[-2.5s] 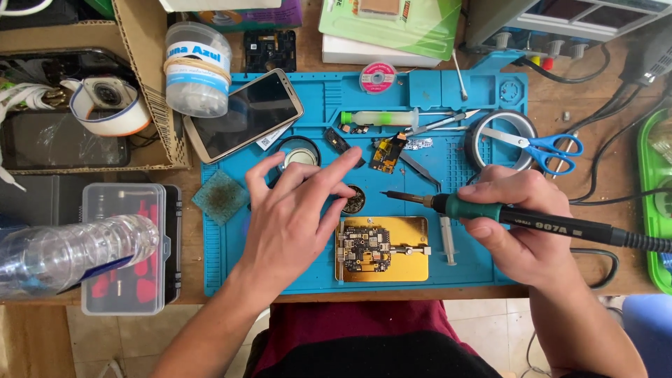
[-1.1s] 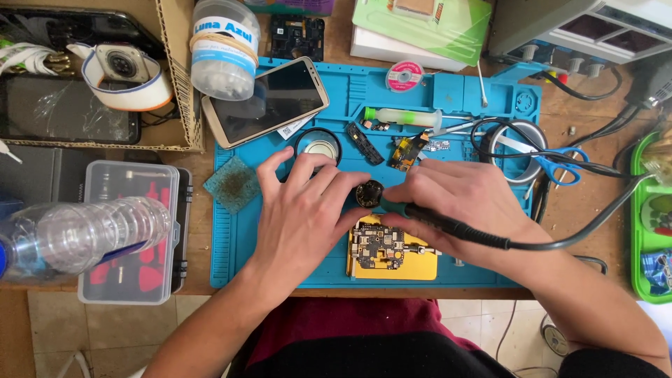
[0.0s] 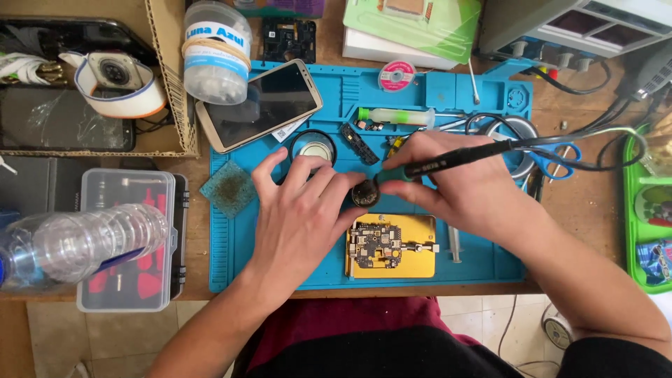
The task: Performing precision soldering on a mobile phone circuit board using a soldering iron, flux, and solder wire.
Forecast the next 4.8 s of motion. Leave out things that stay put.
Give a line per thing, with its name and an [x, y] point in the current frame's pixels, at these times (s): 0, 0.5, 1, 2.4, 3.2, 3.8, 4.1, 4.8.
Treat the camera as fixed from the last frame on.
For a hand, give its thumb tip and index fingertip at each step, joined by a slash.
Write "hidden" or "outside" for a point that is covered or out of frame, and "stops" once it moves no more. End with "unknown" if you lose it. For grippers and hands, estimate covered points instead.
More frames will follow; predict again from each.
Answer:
soldering iron with green grip: [420, 169] [441, 198] [443, 202] [427, 178] [407, 232] [402, 229] [416, 172] [415, 199]
left hand: [364, 205]/[356, 181] [367, 211]/[359, 186] [370, 208]/[369, 181] [370, 205]/[364, 184] [356, 211]/[355, 181] [356, 209]/[348, 183] stops
right hand: [385, 193]/[393, 166] [424, 215]/[427, 189] [425, 217]/[430, 192] [393, 200]/[398, 172] [389, 240]/[401, 221] [381, 239]/[395, 218] [396, 188]/[394, 166] [394, 216]/[400, 186]

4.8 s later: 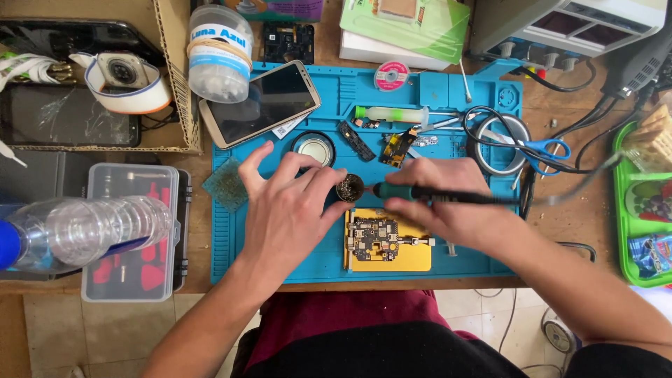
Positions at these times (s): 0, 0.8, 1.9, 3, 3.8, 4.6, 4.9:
soldering iron with green grip: [407, 192] [382, 190] [492, 208] [471, 236] [469, 249] [482, 244] [481, 235]
small round tin of tip cleaner: [350, 188] [346, 189] [356, 189] [377, 195] [372, 194] stops
left hand: [348, 206]/[340, 177] [353, 197]/[337, 180] [356, 205]/[347, 176] [378, 204]/[386, 182] [378, 204]/[380, 177] [370, 207]/[380, 183] [370, 214]/[367, 182]
right hand: [387, 209]/[393, 180] [354, 211]/[363, 184] [481, 220]/[494, 194] [459, 248]/[480, 235] [456, 258]/[474, 248] [473, 256]/[486, 234] [480, 247]/[483, 225]

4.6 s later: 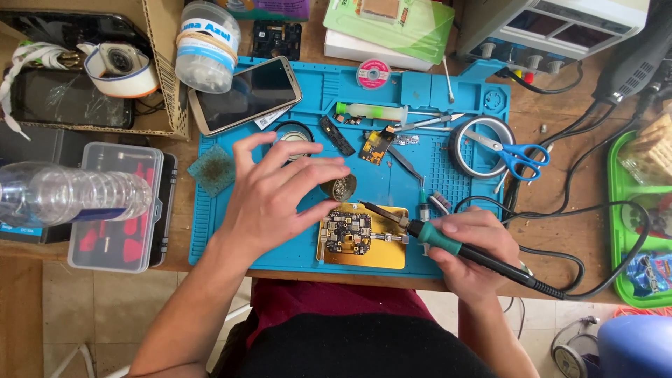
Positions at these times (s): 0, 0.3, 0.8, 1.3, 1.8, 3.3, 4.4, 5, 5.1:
soldering iron with green grip: [443, 240] [442, 231] [445, 232] [459, 244] [456, 240] [431, 257] [421, 262] [416, 267] [419, 268]
stained blue-green sponge: [213, 169] [213, 169] [213, 169] [218, 166] [224, 164] [386, 171] [373, 177] [314, 150] [336, 159]
left hand: [337, 198]/[342, 173] [339, 206]/[334, 173] [336, 200]/[339, 191] [284, 185]/[271, 176] [194, 190]/[220, 146] [341, 173]/[377, 187] [346, 193]/[362, 187] [296, 161]/[314, 150] [319, 172]/[335, 159]
right hand: [434, 252]/[448, 231] [439, 243]/[445, 222] [444, 245]/[449, 224] [457, 260]/[477, 242] [455, 253]/[470, 236] [437, 277]/[444, 258] [425, 286]/[427, 269] [414, 284]/[414, 278] [423, 289]/[421, 277]

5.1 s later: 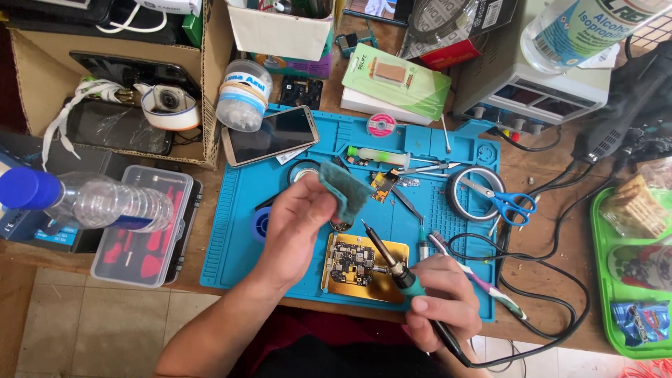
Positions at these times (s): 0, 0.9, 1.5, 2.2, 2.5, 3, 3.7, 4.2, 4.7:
soldering iron with green grip: [415, 293] [405, 292] [473, 285] [471, 282] [482, 275] [506, 270] [490, 261] [493, 260] [499, 265]
stained blue-green sponge: [343, 191] [344, 194] [298, 190] [248, 186] stops
flux syringe with green stopper: [381, 156] [381, 156] [381, 156] [381, 156] [382, 158] [382, 156] [409, 227] [429, 262] [439, 260]
green syringe cap: [352, 151] [352, 151] [352, 151] [352, 151] [352, 155] [352, 161] [377, 219] [394, 248] [408, 246]
left hand: [329, 200]/[344, 190] [331, 201]/[348, 191] [281, 180]/[276, 169] [352, 158]/[343, 143] [348, 159]/[348, 150] [350, 166]/[352, 155] [384, 225]/[381, 201] [374, 252]/[365, 211] [440, 268]/[438, 251]
right hand: [418, 314]/[416, 302] [408, 313]/[400, 308] [462, 300]/[440, 272] [478, 325]/[454, 294] [477, 313]/[471, 289] [488, 302]/[491, 287] [469, 293]/[464, 273] [442, 288]/[481, 273] [441, 279]/[483, 281]

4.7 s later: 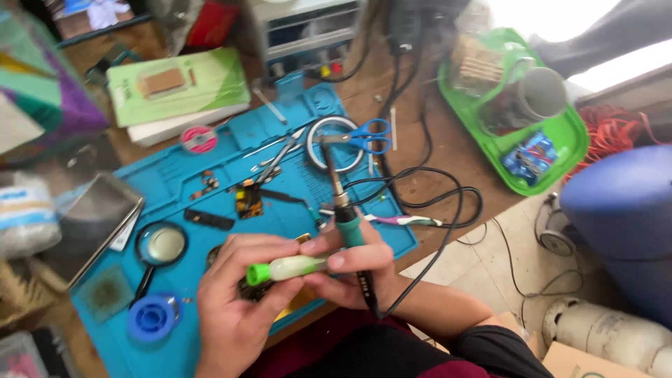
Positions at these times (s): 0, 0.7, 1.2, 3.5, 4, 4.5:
soldering iron with green grip: [351, 232] [313, 188] [300, 174] [374, 202] [342, 196] [328, 201]
flux syringe with green stopper: [294, 267] [163, 298] [176, 304] hidden hidden [263, 285]
green syringe cap: [257, 274] [186, 257] [193, 253] hidden hidden [284, 265]
black curved tweezers: [281, 196] [281, 196] [281, 195] [332, 268] [304, 236] [298, 239]
left hand: [299, 275]/[295, 253] [187, 297]/[180, 275] [182, 294]/[209, 284] unknown
right hand: [311, 280]/[339, 263] [291, 204]/[301, 210] [291, 198]/[300, 199] [351, 287]/[378, 245] [321, 267]/[339, 233] [300, 292]/[326, 238]

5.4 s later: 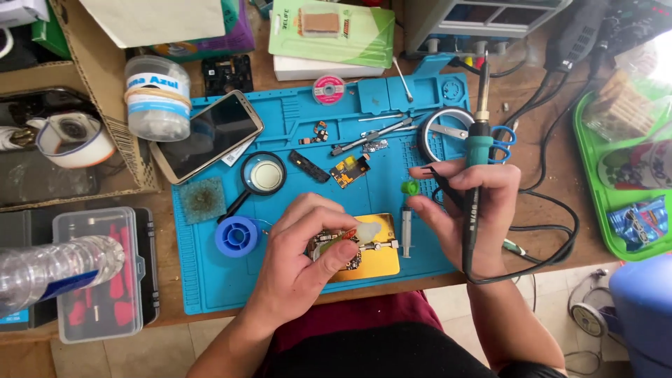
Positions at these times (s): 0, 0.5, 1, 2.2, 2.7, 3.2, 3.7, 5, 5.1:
soldering iron with green grip: [478, 153] [480, 183] [537, 193] [582, 200] [483, 187] [448, 189] [435, 196] [476, 173] [475, 173]
flux syringe with green stopper: [352, 233] [335, 229] [324, 210] [319, 217] [323, 215] [344, 227] [324, 230] [352, 228] [352, 228]
green syringe cap: [410, 188] [363, 124] stops
black curved tweezers: [447, 187] [438, 199] [448, 224] [484, 215] [423, 215] [398, 223] [392, 231] [432, 217] [432, 216]
left hand: [352, 244]/[356, 228] [317, 227]/[335, 210] [301, 220]/[325, 195] [314, 227]/[305, 211] [322, 221]/[337, 214] [372, 241]/[361, 218] [369, 233]/[334, 223] [352, 233]/[353, 224] [351, 234]/[352, 223]
right hand: [413, 205]/[465, 186] [440, 207]/[468, 211] [460, 234]/[524, 230] [499, 228]/[554, 239] [426, 226]/[478, 217] [402, 233]/[449, 222] [393, 240]/[437, 227] [424, 225]/[483, 204] [423, 225]/[481, 204]

